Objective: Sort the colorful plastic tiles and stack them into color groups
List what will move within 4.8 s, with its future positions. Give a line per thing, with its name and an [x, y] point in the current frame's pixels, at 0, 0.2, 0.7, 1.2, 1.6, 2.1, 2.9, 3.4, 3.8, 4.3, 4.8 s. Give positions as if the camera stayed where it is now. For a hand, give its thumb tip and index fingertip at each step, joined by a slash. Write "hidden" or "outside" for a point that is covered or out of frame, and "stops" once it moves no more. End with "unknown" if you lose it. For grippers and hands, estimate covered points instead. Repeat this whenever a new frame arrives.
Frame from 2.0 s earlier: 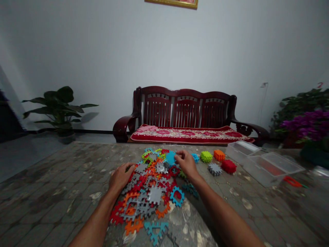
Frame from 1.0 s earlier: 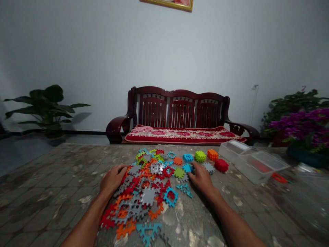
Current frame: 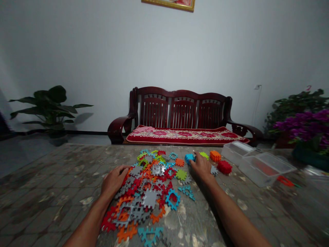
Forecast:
red square tile: hidden hidden hidden [175, 165] [212, 157] [225, 162] stops
right hand: [192, 160]/[195, 153] [190, 162]/[190, 157] [171, 179]/[171, 171] [175, 173]/[173, 162] [210, 161]/[213, 152] [227, 165]/[230, 158] [222, 169]/[234, 162] [220, 168]/[232, 162] [220, 167]/[231, 161] [219, 167]/[229, 162] [222, 170]/[225, 162]

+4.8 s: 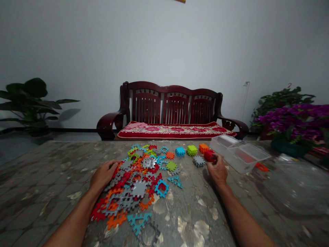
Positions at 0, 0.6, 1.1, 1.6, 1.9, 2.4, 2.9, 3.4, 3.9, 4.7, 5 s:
grey square tile: [139, 189] [139, 189] [139, 189] [143, 186] [179, 162] [181, 163] [181, 163] [189, 155] [196, 157] stops
blue square frame tile: [162, 188] [162, 188] [162, 188] [162, 188] [162, 188] [162, 188] [162, 188] [162, 188] [162, 188] [165, 178] [166, 177]
right hand: [208, 161]/[212, 154] [195, 163]/[202, 153] [173, 175]/[170, 165] [148, 189]/[140, 185] [178, 163]/[177, 154] [182, 168]/[183, 157] [182, 167]/[183, 155] [190, 160]/[193, 149] [198, 159]/[202, 151] [160, 185]/[160, 172] outside/[133, 234]

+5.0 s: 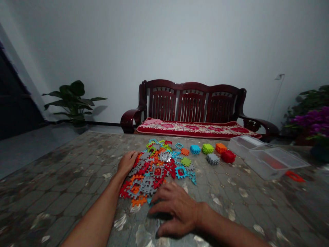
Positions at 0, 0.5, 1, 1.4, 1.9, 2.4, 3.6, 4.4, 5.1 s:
blue triangle tile: [153, 202] [161, 192] [168, 184] [173, 178] stops
grey square frame tile: [164, 220] [176, 194] [183, 179] hidden hidden hidden [183, 182] stops
grey square tile: [165, 157] [165, 157] [165, 157] [166, 148] [168, 147] [179, 162] [195, 157] [195, 157] [213, 152]
right hand: [156, 238]/[152, 214] [179, 196]/[171, 193] [186, 166]/[183, 160] [170, 151]/[174, 145] [173, 154]/[169, 150] [187, 172]/[177, 161] [200, 161]/[195, 152] [197, 163]/[196, 155] [212, 154]/[216, 148]

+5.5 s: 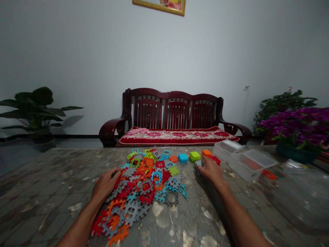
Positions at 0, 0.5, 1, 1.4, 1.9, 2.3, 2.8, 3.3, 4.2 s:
red square tile: hidden [147, 198] [147, 198] [147, 198] [144, 199] [148, 194] [180, 168] [183, 170] [215, 157]
right hand: [199, 166]/[203, 157] [199, 168]/[203, 157] [170, 179]/[168, 172] [160, 196]/[150, 193] [147, 200]/[141, 198] [150, 194]/[147, 192] [181, 165]/[177, 162] [185, 174]/[185, 164] [216, 159]/[217, 155]

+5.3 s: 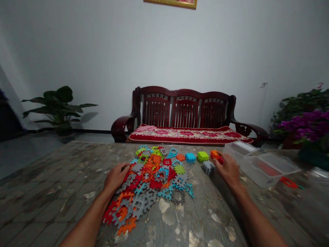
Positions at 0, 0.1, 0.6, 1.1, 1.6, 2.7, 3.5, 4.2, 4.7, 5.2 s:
red square tile: [156, 185] [156, 185] [155, 184] [172, 167] [190, 168] [223, 152] [225, 160] stops
right hand: [214, 160]/[215, 154] [201, 163]/[198, 159] [162, 188]/[157, 186] [177, 164]/[172, 162] [195, 170]/[192, 166] [221, 154]/[226, 148] [223, 161]/[232, 154] [219, 163]/[233, 156] [220, 166]/[234, 158] [228, 167]/[239, 160]

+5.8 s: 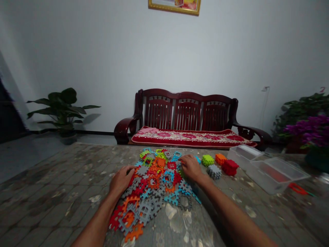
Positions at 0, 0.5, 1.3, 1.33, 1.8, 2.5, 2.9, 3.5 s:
orange square tile: [160, 163] [158, 163] [160, 166] [160, 167] [163, 165] [179, 170] [183, 165] [221, 152]
right hand: [182, 164]/[178, 161] [157, 166]/[159, 167] [166, 167]/[163, 162] [164, 168]/[161, 163] [170, 165]/[165, 163] [182, 176]/[177, 168] [186, 170]/[185, 163] [221, 152]/[223, 150]

